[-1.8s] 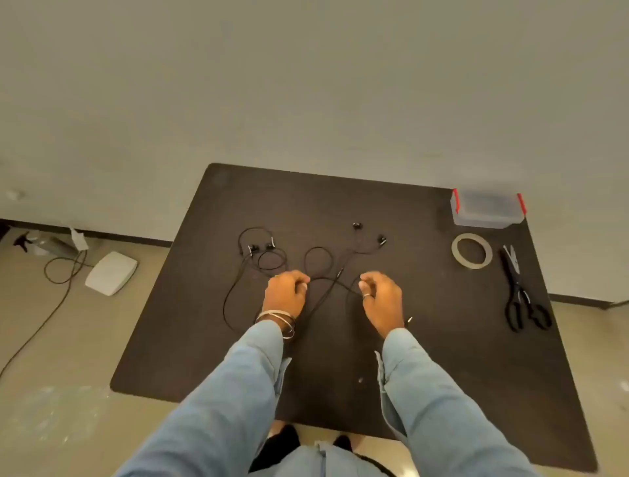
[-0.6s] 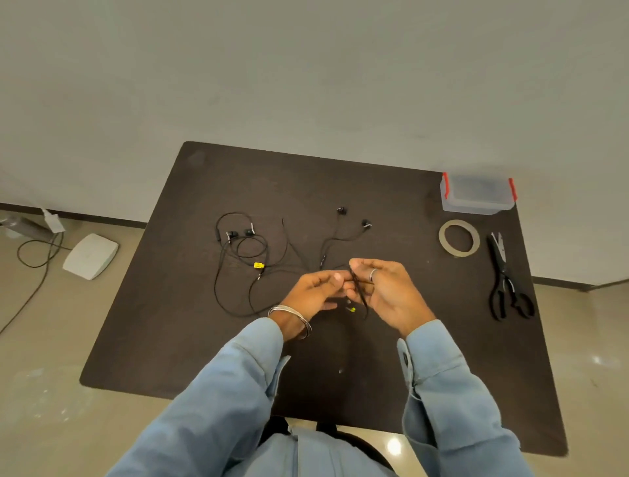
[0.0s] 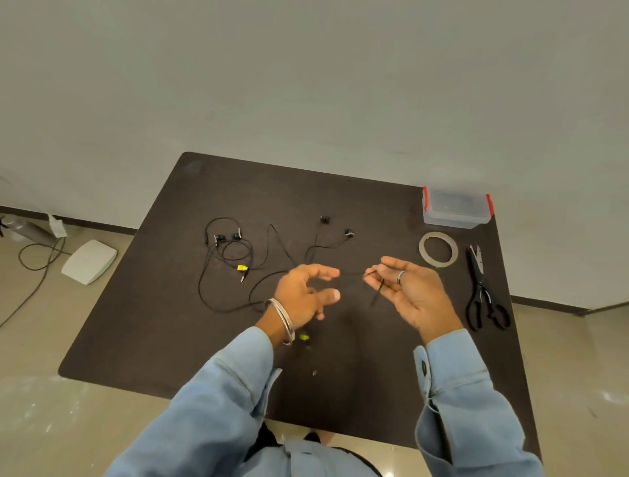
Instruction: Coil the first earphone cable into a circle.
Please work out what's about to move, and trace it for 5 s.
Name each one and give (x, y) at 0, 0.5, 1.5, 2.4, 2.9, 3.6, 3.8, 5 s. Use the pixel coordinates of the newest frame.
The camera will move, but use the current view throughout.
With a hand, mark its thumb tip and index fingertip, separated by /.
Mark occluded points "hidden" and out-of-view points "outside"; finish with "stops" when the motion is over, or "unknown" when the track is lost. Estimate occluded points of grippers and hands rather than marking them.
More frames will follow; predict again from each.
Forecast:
black wired earphones with yellow tag: (339, 274) (326, 276) (320, 234) (313, 234) (319, 198) (331, 266) (342, 275) (323, 274)
left hand: (336, 293)/(340, 276) (303, 247)/(311, 246) (210, 204)/(216, 213) (271, 215)/(281, 229) (209, 184)/(226, 191) (265, 229)/(274, 221) (237, 223)/(255, 207) (301, 266)/(323, 271)
right hand: (377, 271)/(378, 261) (398, 294)/(398, 271) (410, 257)/(405, 261) (345, 245)/(343, 239) (406, 229)/(395, 229) (355, 243)/(344, 251) (395, 264)/(399, 258) (325, 212)/(317, 219)

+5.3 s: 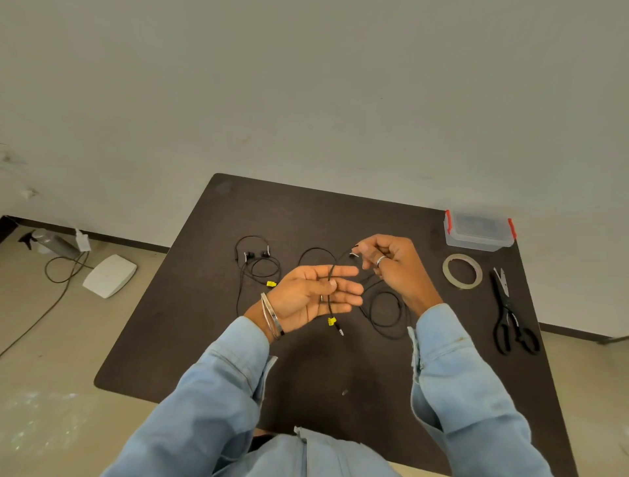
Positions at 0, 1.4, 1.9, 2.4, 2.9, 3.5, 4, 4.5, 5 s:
black wired earphones with yellow tag: (362, 290) (351, 282) (326, 304) (335, 289) (340, 274) (319, 266) (313, 277) (332, 264) (306, 264)
left hand: (339, 284)/(359, 274) (349, 298)/(375, 284) (316, 274)/(312, 252) (335, 287)/(352, 276) (338, 270)/(361, 272) (316, 241)/(333, 231) (315, 261)/(324, 250) (325, 242)/(351, 242) (298, 238)/(311, 227)
right hand: (362, 242)/(353, 250) (354, 261)/(350, 259) (337, 318)/(334, 320) (346, 271)/(341, 275) (354, 248)/(348, 258) (337, 271)/(328, 281) (329, 281)/(332, 289) (351, 244)/(344, 252) (322, 301)/(314, 298)

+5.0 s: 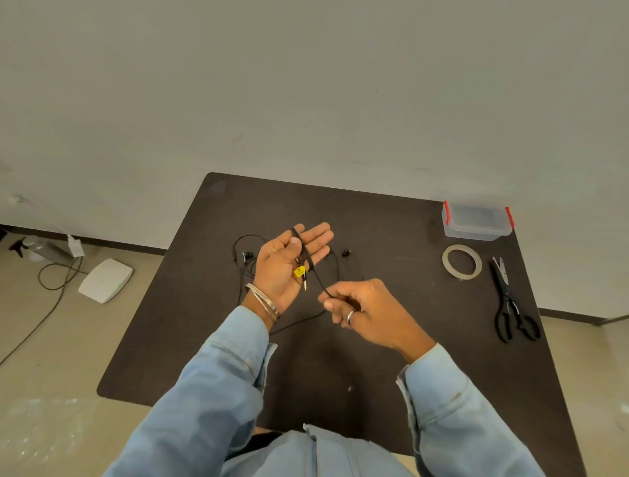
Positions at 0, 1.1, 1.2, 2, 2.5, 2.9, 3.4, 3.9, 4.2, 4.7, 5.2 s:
black wired earphones with yellow tag: (309, 264) (313, 259) (311, 260) (344, 285) (340, 281) (327, 272) (321, 292) (360, 312) (347, 301) (358, 312) (367, 320)
left hand: (299, 237)/(312, 225) (298, 228)/(322, 221) (298, 229)/(320, 224) (345, 267)/(372, 287) (331, 256)/(336, 279) (307, 244)/(327, 254) (323, 270)/(337, 266) (356, 298)/(377, 317) (337, 277)/(340, 293) (347, 293)/(353, 313) (361, 301)/(360, 301)
right hand: (327, 301)/(318, 297) (328, 289)/(316, 269) (326, 297)/(314, 281) (353, 272)/(352, 260) (369, 270)/(358, 264) (349, 292)/(340, 296) (330, 302)/(329, 306) (355, 285)/(350, 278) (360, 266)/(358, 272) (363, 301)/(354, 267) (377, 315)/(367, 312)

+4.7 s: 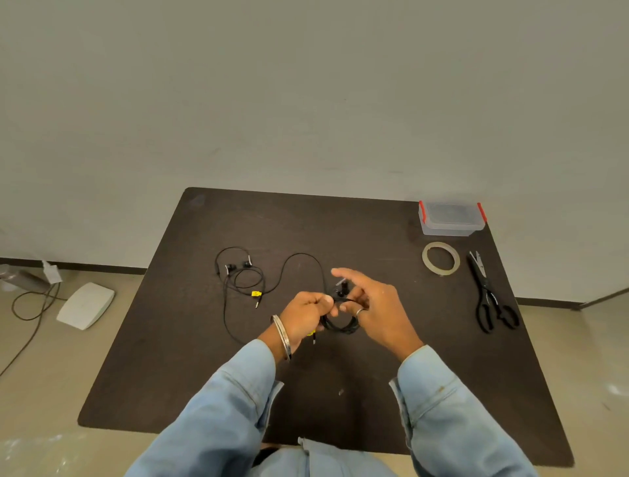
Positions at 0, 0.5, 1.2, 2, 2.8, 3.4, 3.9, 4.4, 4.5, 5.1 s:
black wired earphones with yellow tag: (340, 315) (351, 322) (375, 329) (375, 349) (375, 318) (371, 314) stops
left hand: (328, 297)/(336, 315) (343, 304)/(343, 304) (366, 310)/(373, 313) (365, 330)/(377, 333) (365, 316)/(361, 309) (362, 306)/(352, 298) (358, 307)/(354, 301) (354, 303)/(352, 301) (355, 305)/(355, 305) (359, 302)/(354, 297)
right hand: (344, 303)/(333, 270) (360, 316)/(349, 314) (381, 318)/(373, 307) (395, 345)/(388, 330) (389, 318)/(389, 312) (405, 328)/(391, 297) (386, 309)/(385, 302) (386, 316)/(387, 312) (383, 319)/(384, 314) (387, 299)/(389, 294)

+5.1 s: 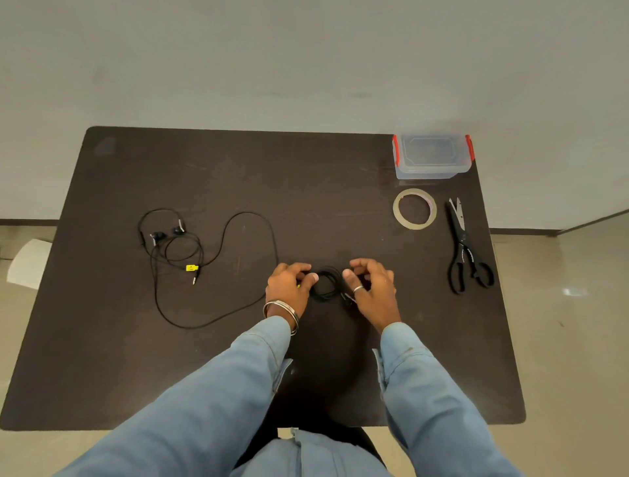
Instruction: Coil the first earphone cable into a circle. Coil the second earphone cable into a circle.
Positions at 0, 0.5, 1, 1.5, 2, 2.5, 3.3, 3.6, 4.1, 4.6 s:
black wired earphones with yellow tag: (327, 285) (325, 286) (324, 288) (322, 291) (322, 292) (326, 292) (319, 293) (310, 296) (315, 305) (315, 305)
black wired earphones with yellow tag: (195, 261) (195, 261) (195, 261) (195, 261) (195, 261) (195, 261) (195, 261) (195, 261) (192, 261) (173, 255)
left hand: (313, 274)/(309, 266) (310, 276)/(310, 276) (309, 295)/(300, 276) (291, 284)/(293, 281) (314, 302)/(303, 288) (313, 288)/(300, 283) (282, 287)/(282, 285) (226, 297)/(228, 290) (199, 317)/(197, 307) (80, 251)/(93, 246)
right hand: (345, 272)/(349, 264) (332, 279)/(330, 274) (338, 280)/(330, 275) (337, 280)/(325, 273) (335, 286)/(325, 273) (352, 275)/(343, 267) (339, 285)/(328, 267) (326, 274)/(310, 238) (231, 316)/(232, 294) (238, 282)/(246, 287)

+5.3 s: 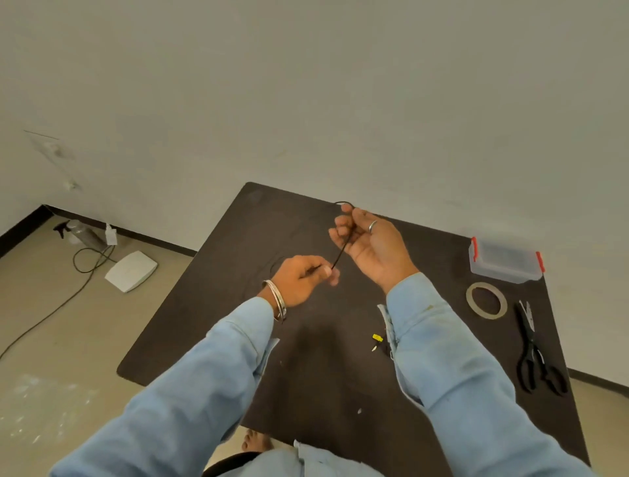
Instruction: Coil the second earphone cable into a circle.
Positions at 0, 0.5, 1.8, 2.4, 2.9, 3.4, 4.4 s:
black wired earphones with yellow tag: (341, 252) (307, 200) (337, 179) (332, 145) (329, 188) (318, 248) (307, 272)
left hand: (327, 267)/(335, 272) (221, 194)/(236, 207) (305, 169)/(316, 185) (269, 131)/(279, 147) (268, 192)/(271, 215) (290, 192)/(294, 216) (280, 219)/(290, 203)
right hand: (352, 211)/(341, 210) (396, 202)/(394, 196) (362, 179)/(361, 196) (366, 167)/(358, 145) (400, 175)/(386, 178) (308, 202)/(300, 208) (321, 237)/(306, 242)

